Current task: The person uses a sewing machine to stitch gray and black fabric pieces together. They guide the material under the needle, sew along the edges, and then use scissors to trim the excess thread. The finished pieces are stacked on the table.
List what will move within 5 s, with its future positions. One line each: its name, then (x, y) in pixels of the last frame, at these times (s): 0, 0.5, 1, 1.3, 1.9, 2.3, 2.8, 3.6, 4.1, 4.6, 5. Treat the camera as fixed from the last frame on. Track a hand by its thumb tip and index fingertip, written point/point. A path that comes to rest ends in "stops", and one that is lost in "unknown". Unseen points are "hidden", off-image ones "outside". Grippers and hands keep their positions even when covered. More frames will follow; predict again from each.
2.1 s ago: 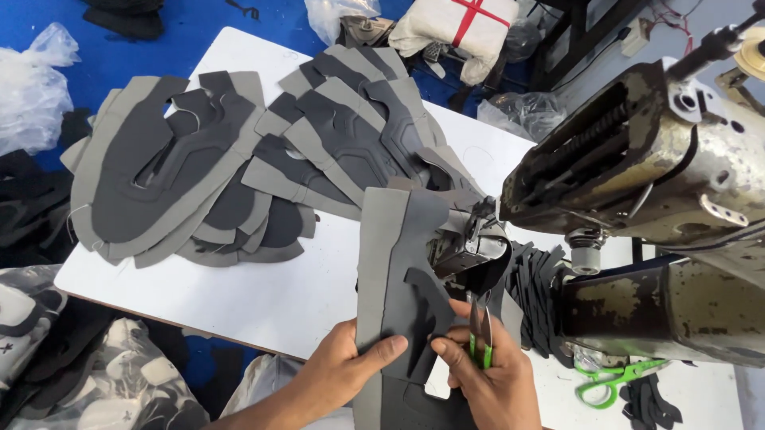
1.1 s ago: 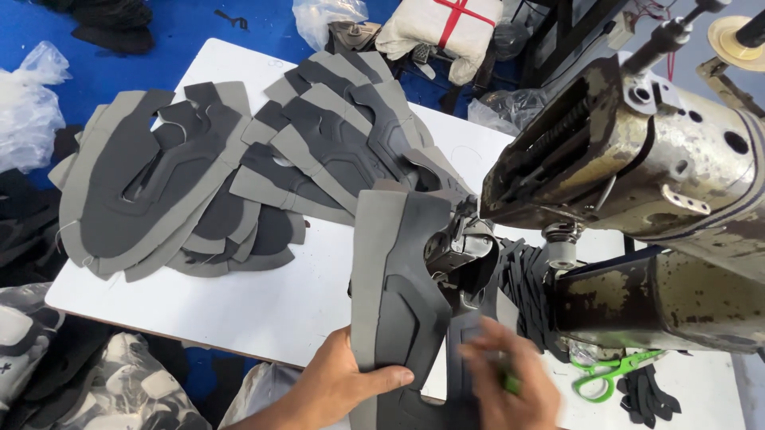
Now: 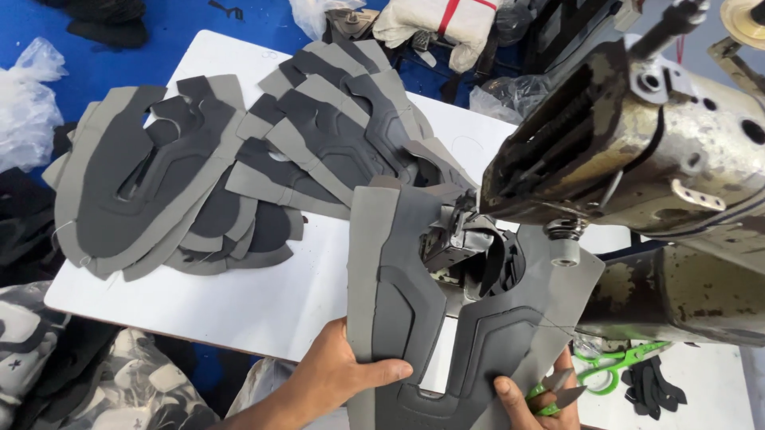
gray and black fabric shoe upper: (460, 334) (461, 331) (461, 329) (450, 319) (414, 316) (424, 313) (457, 334) (392, 274) (391, 246) (393, 246) (398, 252)
green-handled thread snips: (552, 395) (550, 383) (552, 384) (542, 370) (473, 332) (481, 340) (506, 376) (462, 309) (450, 273) (464, 260) (477, 259)
left hand: (404, 369)/(400, 335) (405, 364)/(399, 335) (408, 365)/(401, 337) (406, 358)/(401, 332) (384, 375)/(383, 352) (377, 372)/(375, 349) (453, 340)/(438, 322) (437, 256)/(454, 242) (435, 228)/(436, 228) (438, 219)/(436, 218) (433, 234)/(442, 216)
right hand: (499, 376)/(548, 324) (497, 368)/(548, 320) (500, 367)/(550, 317) (502, 359)/(543, 322) (426, 336)/(443, 293) (428, 337)/(440, 320) (461, 354)/(474, 345) (425, 292)/(424, 302) (417, 257)/(418, 267) (433, 247)/(438, 267) (445, 252)/(451, 265)

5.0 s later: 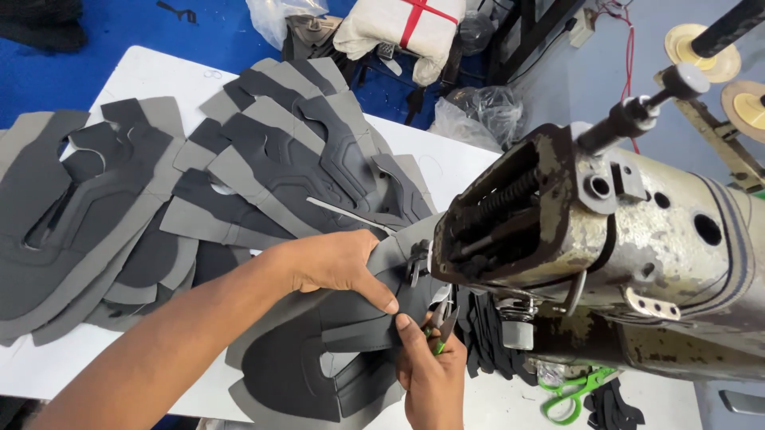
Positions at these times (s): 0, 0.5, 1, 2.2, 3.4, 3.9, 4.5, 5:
gray and black fabric shoe upper: (353, 322) (357, 311) (380, 310) (427, 321) (422, 293) (416, 301) stops
green-handled thread snips: (440, 328) (447, 317) (462, 345) (523, 416) (517, 385) (458, 382) (389, 378) (304, 294)
gray and black fabric shoe upper: (388, 197) (388, 197) (388, 197) (388, 197) (388, 197) (388, 197) (294, 197) (271, 223)
left hand: (389, 311)/(403, 280) (397, 290)/(409, 269) (399, 273)/(407, 252) (407, 337)/(402, 324) (408, 296)/(407, 275) (347, 257)/(326, 216) (303, 256)/(294, 211) (287, 285)/(278, 238)
right hand: (406, 319)/(412, 334) (418, 299)/(409, 312) (449, 321)/(443, 326) (468, 397)/(502, 355) (506, 359)/(487, 352) unknown

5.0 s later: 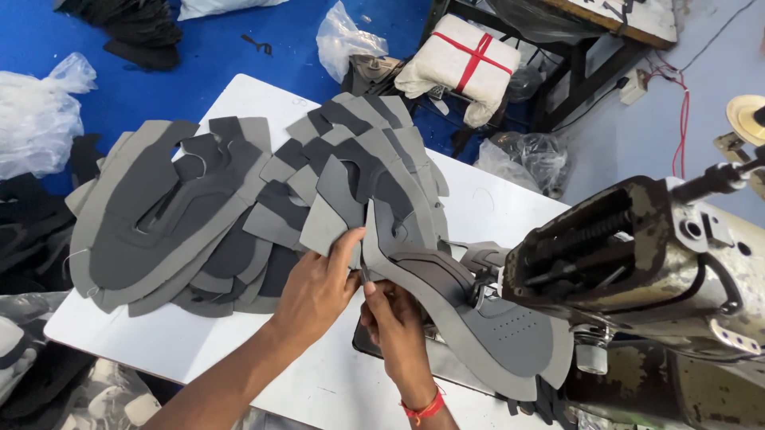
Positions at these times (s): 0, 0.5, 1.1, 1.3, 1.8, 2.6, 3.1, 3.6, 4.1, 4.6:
gray and black fabric shoe upper: (466, 305) (466, 305) (448, 313) (454, 317) (450, 314) (448, 309) (463, 309) (471, 299) (480, 288) (473, 293)
green-handled thread snips: (369, 284) (374, 370) (529, 351) (535, 349) (536, 340) (532, 352) (535, 409) (545, 386) (546, 352) (508, 366)
gray and black fabric shoe upper: (359, 215) (338, 196) (352, 188) stops
left hand: (357, 274)/(358, 230) (306, 225)/(307, 220) (463, 298)/(450, 270) (463, 300)/(456, 273) (465, 295)/(460, 269) (466, 286)/(465, 261) (453, 356)/(448, 306) (458, 332)/(452, 287) (467, 293)/(472, 251) (459, 313)/(457, 274)
right hand: (371, 284)/(365, 297) (338, 379)/(357, 335) (500, 335)/(512, 314) (506, 334)/(514, 311) (510, 326)/(515, 307) (504, 339)/(517, 314) (499, 394)/(526, 355) (508, 376)/(533, 341) (512, 346)/(527, 317) (478, 354)/(493, 319)

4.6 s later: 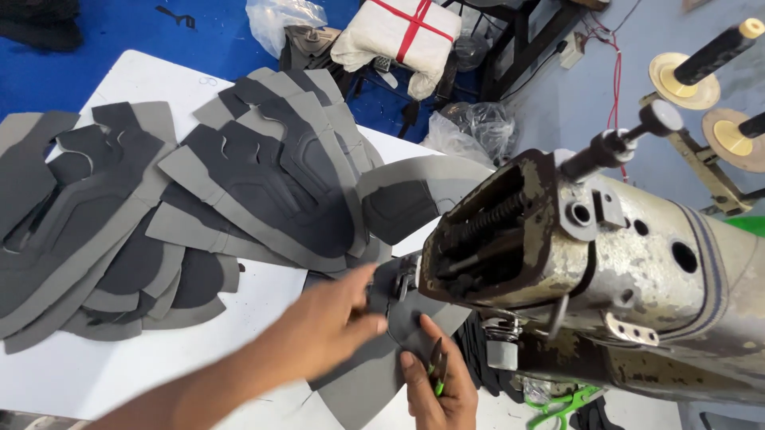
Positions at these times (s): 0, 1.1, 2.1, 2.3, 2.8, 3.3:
gray and black fabric shoe upper: (400, 293) (369, 286) (394, 269) stops
green-handled thread snips: (436, 369) (455, 341) hidden hidden (529, 377) (476, 373)
gray and black fabric shoe upper: (42, 221) (42, 221) (42, 221) (42, 221) (52, 229) outside
left hand: (376, 322)/(377, 277) (387, 264)/(411, 253) (255, 289)/(252, 255) (85, 257)/(71, 230) (30, 252)/outside outside
right hand: (406, 360)/(423, 318) (426, 327)/(429, 310) (488, 325)/(490, 331) (491, 322)/(494, 323) (508, 374)/(513, 352) (473, 340)/(472, 338)

